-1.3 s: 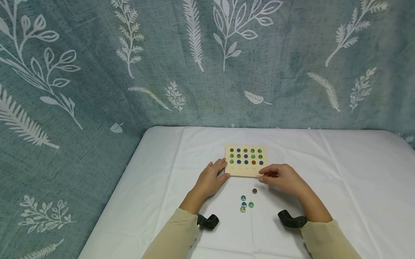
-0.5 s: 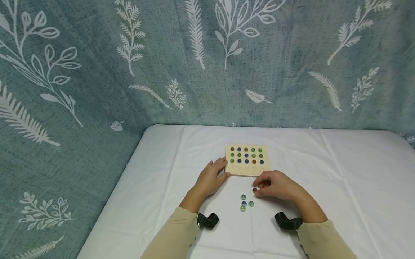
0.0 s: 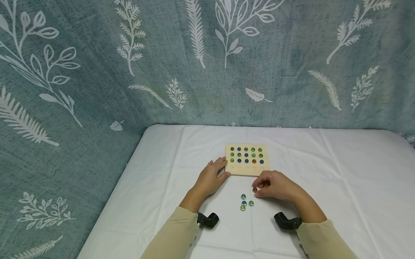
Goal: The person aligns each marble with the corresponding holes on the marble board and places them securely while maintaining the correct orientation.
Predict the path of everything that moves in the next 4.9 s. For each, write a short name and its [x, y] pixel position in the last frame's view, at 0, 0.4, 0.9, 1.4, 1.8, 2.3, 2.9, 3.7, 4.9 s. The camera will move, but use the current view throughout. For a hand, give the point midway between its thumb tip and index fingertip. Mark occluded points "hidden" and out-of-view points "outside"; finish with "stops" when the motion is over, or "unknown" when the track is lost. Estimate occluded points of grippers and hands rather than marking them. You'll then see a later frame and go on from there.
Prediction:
amber glass marble: [255, 189] [255, 189] [255, 188] [255, 185] [262, 168] stops
right hand: [257, 189] [256, 189] [256, 189] [256, 183] [263, 168] [264, 167] [265, 167] [265, 166] [255, 194]

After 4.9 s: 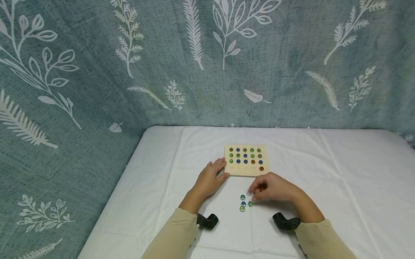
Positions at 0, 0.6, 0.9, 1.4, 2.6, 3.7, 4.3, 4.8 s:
green glass marble: [250, 204] [250, 204] [250, 204] [250, 204] [251, 177] [254, 168] stops
right hand: [255, 194] [254, 200] [254, 201] [253, 202] [254, 177] [257, 168] stops

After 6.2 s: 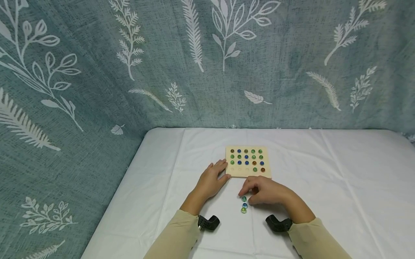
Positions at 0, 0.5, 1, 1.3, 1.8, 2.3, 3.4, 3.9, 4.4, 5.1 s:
teal-green glass marble: [244, 199] [245, 199] [246, 200] [246, 199] [244, 188] [249, 168] stops
right hand: [247, 197] [248, 198] [248, 198] [248, 198] [245, 186] [251, 167] [250, 167] [250, 167] [249, 166] [245, 184]

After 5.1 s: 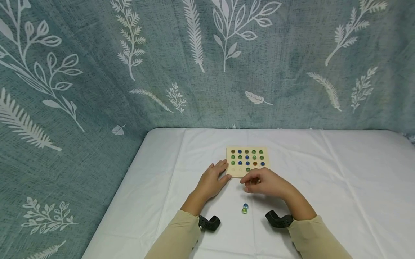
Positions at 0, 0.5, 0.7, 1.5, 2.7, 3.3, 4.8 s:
blue glass marble: [246, 206] [246, 206] [246, 206] [246, 206] [246, 205] [245, 202] [240, 169]
right hand: [246, 184] [248, 199] [248, 202] [248, 204] [249, 204] [249, 201] [242, 168]

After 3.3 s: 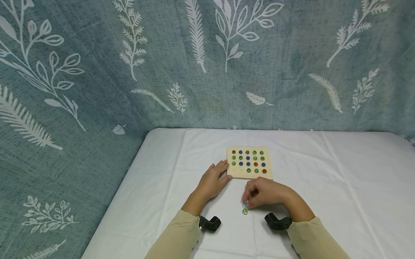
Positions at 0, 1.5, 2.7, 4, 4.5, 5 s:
blue glass marble: [246, 203] [241, 170] stops
yellow-green glass marble: [245, 212] [245, 212] [245, 212] [244, 211] [244, 211] [240, 185]
right hand: [249, 202] [243, 169] [250, 200] [248, 209] [247, 209] [243, 183]

